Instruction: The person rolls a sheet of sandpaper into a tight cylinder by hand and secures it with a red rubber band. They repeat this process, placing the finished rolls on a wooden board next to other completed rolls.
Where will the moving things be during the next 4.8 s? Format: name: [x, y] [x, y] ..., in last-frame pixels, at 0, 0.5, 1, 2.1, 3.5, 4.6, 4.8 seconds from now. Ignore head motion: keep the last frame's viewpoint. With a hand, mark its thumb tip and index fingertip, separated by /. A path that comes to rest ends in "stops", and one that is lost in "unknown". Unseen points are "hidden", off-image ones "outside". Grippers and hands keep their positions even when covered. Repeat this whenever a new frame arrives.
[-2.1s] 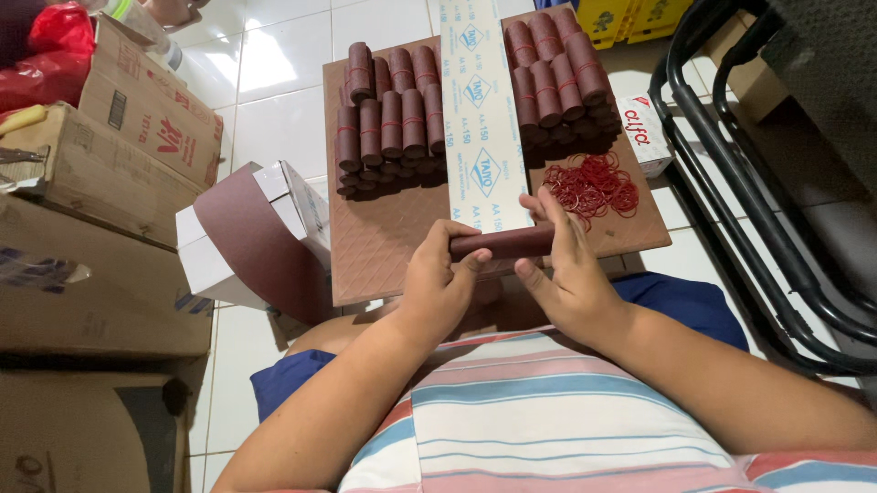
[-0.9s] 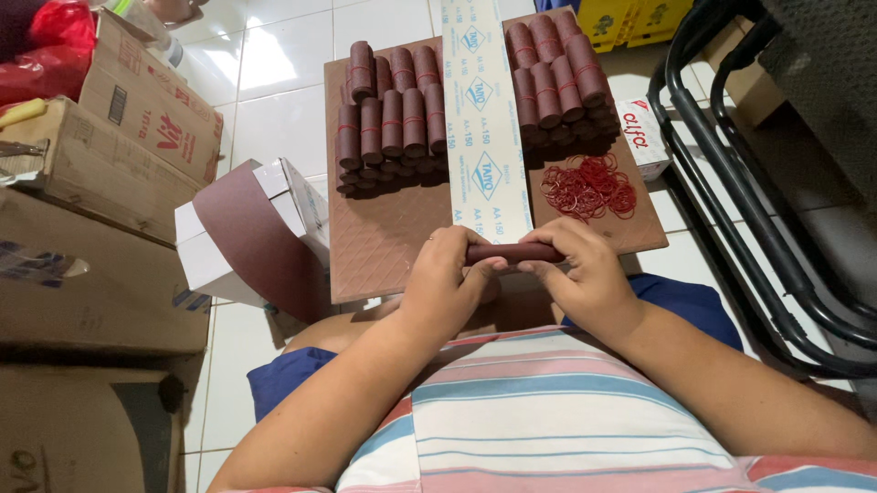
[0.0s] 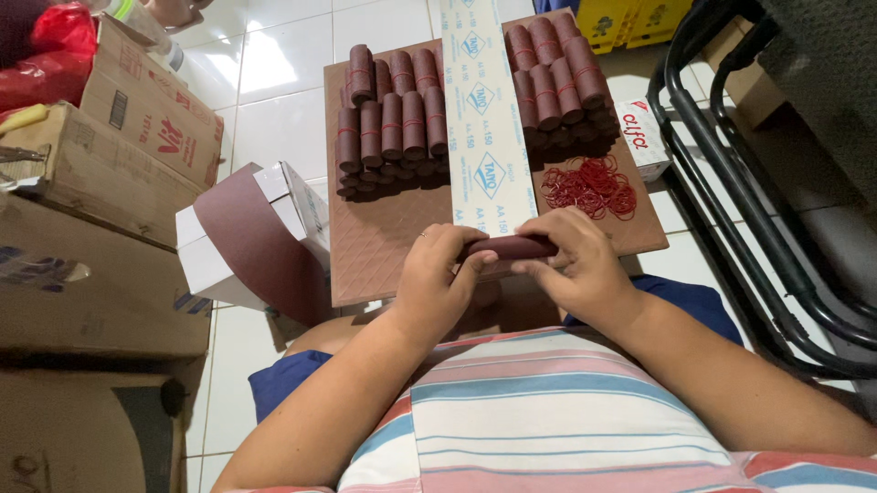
left hand: [494, 252]/[482, 239] [494, 257]/[488, 239] [497, 258]/[482, 245] [487, 260]/[470, 240] [494, 258]/[480, 237] [486, 248]/[472, 228] [489, 244]/[474, 216]
right hand: [512, 266]/[521, 230] [512, 268]/[521, 233] [512, 269]/[521, 236] [506, 276]/[529, 203] [512, 265]/[526, 224] [513, 246]/[521, 216] [516, 238]/[520, 220]

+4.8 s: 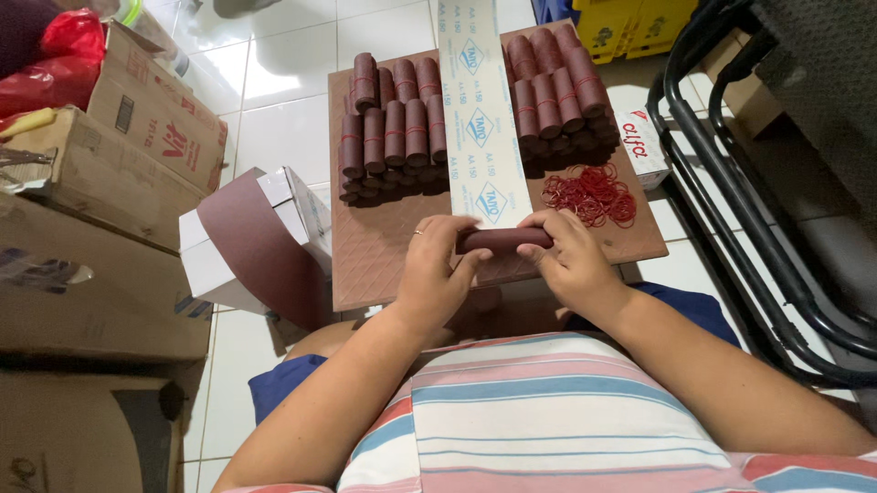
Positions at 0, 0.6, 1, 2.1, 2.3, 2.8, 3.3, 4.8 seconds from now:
maroon sandpaper sheet with printed backing: [504, 240] [503, 238] [506, 240] [505, 250] [501, 251] [499, 256] [493, 258] [499, 249]
left hand: [491, 250]/[476, 223] [487, 247]/[474, 229] [493, 251]/[477, 223] [497, 265]/[481, 234] [494, 264]/[475, 242] [492, 268]/[474, 243] [493, 270]/[474, 250] [491, 264]/[474, 235]
right hand: [519, 245]/[523, 227] [514, 252]/[521, 220] [519, 246]/[521, 229] [506, 262]/[512, 245] [505, 267]/[513, 232] [498, 280]/[505, 241] [499, 282]/[505, 244] [504, 256]/[513, 232]

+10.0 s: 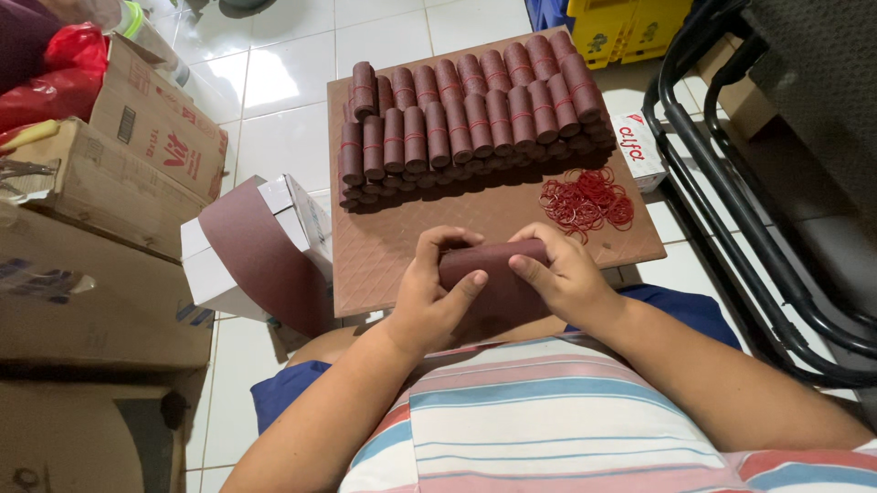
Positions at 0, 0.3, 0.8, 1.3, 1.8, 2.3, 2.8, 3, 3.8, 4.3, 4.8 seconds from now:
maroon sandpaper sheet with printed backing: [493, 262] [488, 256] [488, 258] [488, 260] [484, 258] [498, 272] [484, 250] [488, 256] [475, 252] [450, 251] [460, 253]
left hand: [486, 270]/[465, 238] [481, 268]/[459, 245] [484, 272]/[460, 245] [484, 276]/[458, 239] [474, 272]/[455, 242] [499, 298]/[486, 255] [482, 266]/[492, 248] [483, 266]/[501, 249] [484, 264]/[469, 225] [448, 262]/[442, 227] [455, 269]/[451, 232]
right hand: [512, 257]/[510, 244] [501, 274]/[507, 233] [505, 267]/[510, 239] [508, 266]/[516, 239] [505, 266]/[512, 245] [504, 265]/[521, 258] [477, 320]/[499, 209] [477, 298]/[500, 207] [484, 305]/[492, 204] [588, 199]/[593, 192] [591, 183]/[593, 177]

